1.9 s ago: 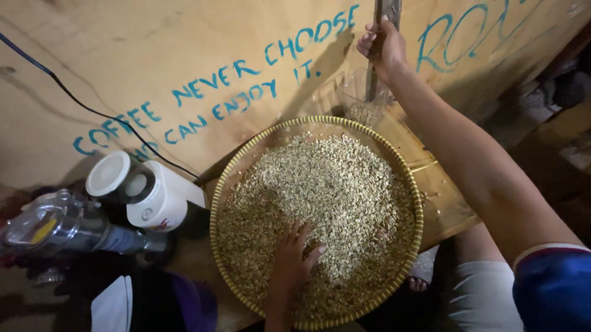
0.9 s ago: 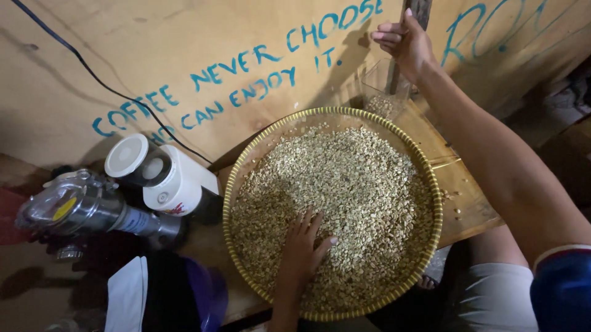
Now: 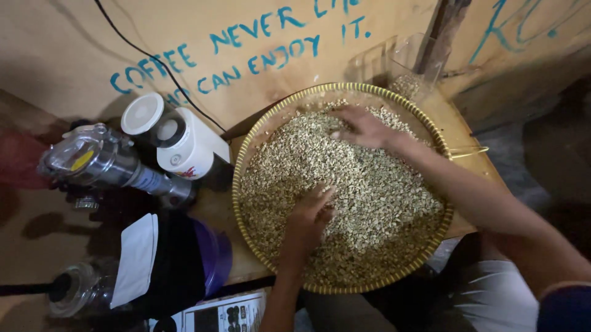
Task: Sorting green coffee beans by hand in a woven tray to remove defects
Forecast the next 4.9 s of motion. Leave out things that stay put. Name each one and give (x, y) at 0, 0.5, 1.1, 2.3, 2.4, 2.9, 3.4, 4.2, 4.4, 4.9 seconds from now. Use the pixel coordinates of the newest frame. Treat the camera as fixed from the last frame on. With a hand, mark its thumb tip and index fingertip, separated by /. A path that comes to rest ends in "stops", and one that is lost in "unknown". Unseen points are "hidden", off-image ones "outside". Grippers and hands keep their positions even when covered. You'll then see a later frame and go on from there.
left hand: (338, 209)/(333, 185) (296, 193)/(287, 178) (324, 188)/(310, 150) (274, 169)/(259, 159) (277, 167)/(264, 155) (315, 177)/(332, 171) (290, 154)/(280, 140) (331, 204)/(335, 176) (323, 210)/(328, 178) (339, 273)/(308, 200)
right hand: (335, 138)/(331, 117) (326, 216)/(313, 204) (349, 184)/(349, 150) (292, 157)/(287, 150) (298, 176)/(290, 169) (366, 168)/(361, 152) (335, 221)/(328, 181) (350, 163)/(329, 157) (353, 186)/(335, 178) (371, 261)/(343, 197)

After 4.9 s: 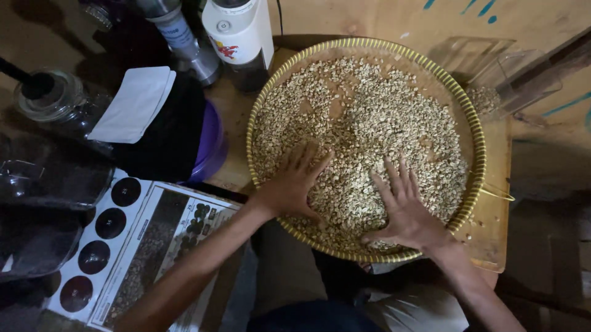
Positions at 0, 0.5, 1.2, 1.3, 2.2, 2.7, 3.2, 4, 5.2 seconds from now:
pile of green coffee beans: (360, 152) (360, 158) (367, 158) (367, 158) (369, 160) (371, 160) (370, 159) (382, 158) (376, 157)
left hand: (330, 232)/(333, 151) (319, 150)/(336, 117) (297, 126)/(286, 101) (298, 125)/(286, 102) (285, 128)/(281, 117) (373, 126)/(371, 106) (317, 100)/(307, 86) (349, 125)/(351, 124) (369, 238)/(371, 166)
right hand: (358, 237)/(369, 167) (384, 169)/(374, 128) (394, 156)/(382, 147) (394, 155)/(382, 146) (398, 147)/(396, 137) (400, 148)/(396, 137) (402, 146)/(395, 136) (357, 171)/(358, 141) (385, 250)/(400, 175)

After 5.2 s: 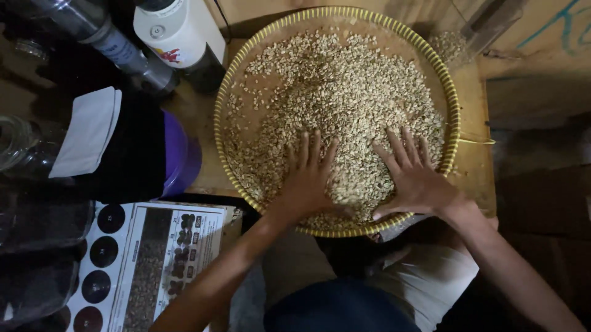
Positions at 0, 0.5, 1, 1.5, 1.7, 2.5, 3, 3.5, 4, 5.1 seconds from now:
left hand: (350, 212)/(336, 140) (306, 132)/(306, 85) (291, 130)/(312, 111) (306, 128)/(299, 108) (289, 142)/(296, 113) (316, 149)/(308, 111) (294, 125)/(298, 97) (275, 116)/(280, 107) (281, 113)/(272, 93) (291, 117)/(290, 103)
right hand: (366, 220)/(368, 142) (358, 149)/(351, 87) (382, 136)/(357, 127) (336, 137)/(320, 108) (343, 132)/(325, 115) (309, 146)/(313, 117) (322, 119)/(323, 92) (329, 119)/(317, 105) (302, 155)/(299, 144) (335, 116)/(333, 115)

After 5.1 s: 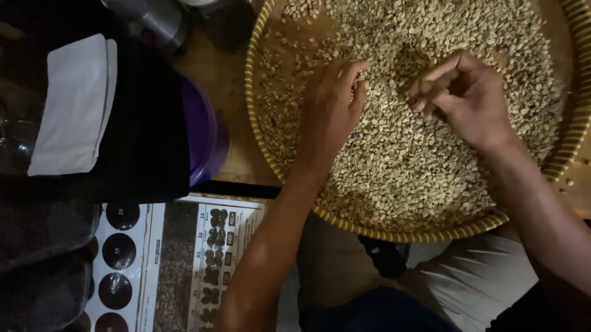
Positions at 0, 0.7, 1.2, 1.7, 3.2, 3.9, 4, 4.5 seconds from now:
left hand: (363, 82)/(365, 62) (363, 83)/(365, 70) (359, 80)/(361, 64) (358, 82)/(361, 66) (348, 120)/(357, 111) (363, 132)/(360, 114) (349, 106)/(352, 103) (358, 131)/(364, 119)
right hand: (430, 83)/(431, 80) (402, 65)/(386, 65) (387, 124)/(377, 123) (381, 127)/(372, 125) (419, 124)/(404, 120) (387, 135)/(384, 119) (396, 127)/(392, 120) (401, 116)/(392, 110)

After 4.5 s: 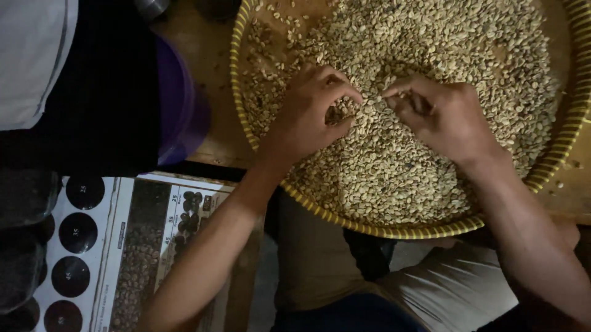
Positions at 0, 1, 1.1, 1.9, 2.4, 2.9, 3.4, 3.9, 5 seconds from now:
left hand: (350, 116)/(356, 102) (351, 108)/(351, 96) (346, 100)/(347, 89) (348, 115)/(344, 106) (351, 114)/(347, 105) (373, 120)/(362, 104) (364, 124)/(354, 106) (370, 124)/(358, 110) (376, 147)/(371, 118)
right hand: (396, 104)/(387, 96) (376, 145)/(368, 136) (376, 145)/(367, 137) (395, 114)/(389, 102) (397, 114)/(387, 101) (383, 126)/(379, 126) (402, 99)/(399, 101) (427, 82)/(425, 85) (467, 58)/(476, 87)

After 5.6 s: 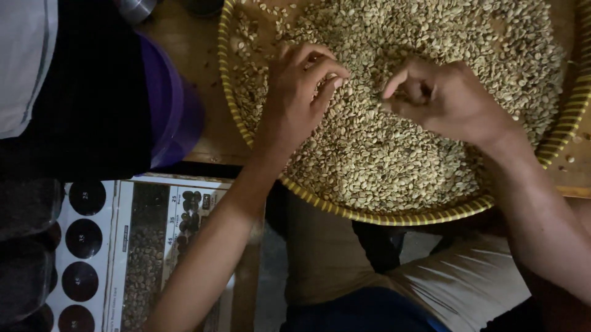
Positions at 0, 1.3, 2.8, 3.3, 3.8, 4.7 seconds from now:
pile of green coffee beans: (402, 81) (402, 81) (402, 81) (411, 89) stops
left hand: (342, 79)/(341, 75) (350, 100)/(351, 83) (385, 151)/(387, 108) (356, 103)/(372, 96) (378, 149)/(381, 112) (369, 113)/(376, 105)
right hand: (387, 118)/(385, 102) (398, 159)/(399, 128) (409, 152)/(409, 132) (419, 152)/(394, 152) (422, 150)/(405, 158) (407, 138)/(410, 117)

